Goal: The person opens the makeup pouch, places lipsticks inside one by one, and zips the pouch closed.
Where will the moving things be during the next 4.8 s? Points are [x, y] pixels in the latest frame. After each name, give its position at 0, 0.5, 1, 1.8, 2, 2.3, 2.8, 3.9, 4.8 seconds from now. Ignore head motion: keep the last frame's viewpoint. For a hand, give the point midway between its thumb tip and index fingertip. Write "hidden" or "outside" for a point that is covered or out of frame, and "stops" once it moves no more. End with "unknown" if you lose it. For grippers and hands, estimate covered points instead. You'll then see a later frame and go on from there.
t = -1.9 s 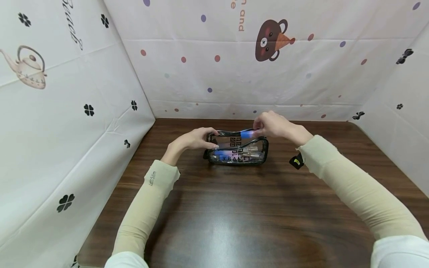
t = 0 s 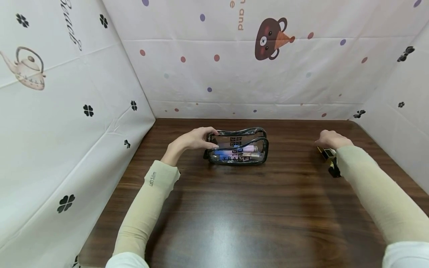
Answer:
black and gold lipstick: [324, 152] [324, 150] [324, 150] [314, 141] [312, 140] [308, 136] [302, 134] [290, 126] [273, 122]
right hand: [322, 145] [330, 151] [330, 152] [321, 143] [319, 143] [315, 139] [310, 138] [299, 127] [281, 125]

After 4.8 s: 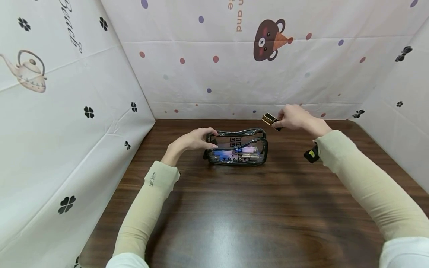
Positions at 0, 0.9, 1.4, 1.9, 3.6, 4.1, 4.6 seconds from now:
black and gold lipstick: [272, 122] [247, 129] [241, 135] [231, 151] stops
right hand: [279, 125] [252, 132] [245, 137] [245, 132] unknown

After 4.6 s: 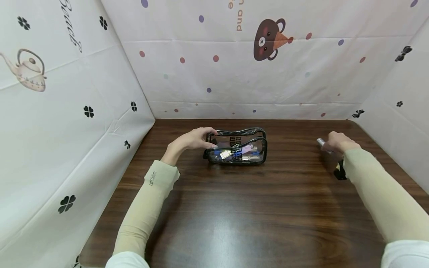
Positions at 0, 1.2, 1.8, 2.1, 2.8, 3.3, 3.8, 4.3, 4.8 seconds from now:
silver lipstick: hidden [309, 134] [301, 130] [297, 127] [288, 124] [279, 122] [269, 121] [259, 124] [254, 128]

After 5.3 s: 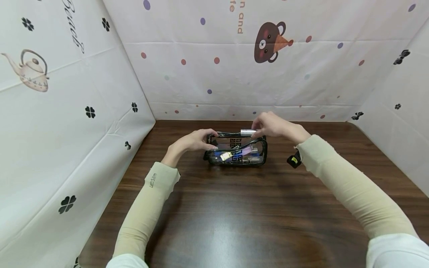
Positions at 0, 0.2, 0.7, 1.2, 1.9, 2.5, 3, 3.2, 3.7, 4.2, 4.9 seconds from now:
silver lipstick: [251, 133] [250, 134] [251, 147] stops
left hand: [218, 142] [218, 142] [219, 142] [219, 143] [218, 142] [219, 142] [219, 142] [219, 142] [219, 142] [219, 142] [234, 146]
right hand: [254, 135] [253, 136] [255, 134] [261, 130] [274, 144] stops

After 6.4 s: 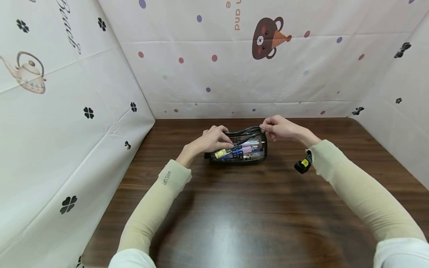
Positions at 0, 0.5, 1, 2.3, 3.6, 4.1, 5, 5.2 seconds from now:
left hand: [234, 147] [235, 148] [236, 147] [246, 136] [257, 136] stops

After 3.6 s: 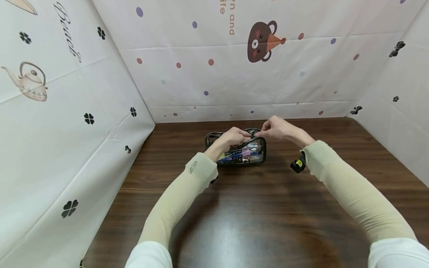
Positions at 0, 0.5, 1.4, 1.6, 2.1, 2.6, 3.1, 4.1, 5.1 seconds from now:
left hand: [254, 137] [255, 139] [256, 136] [256, 136] [252, 136] [247, 138] [244, 138] [238, 137] [231, 139]

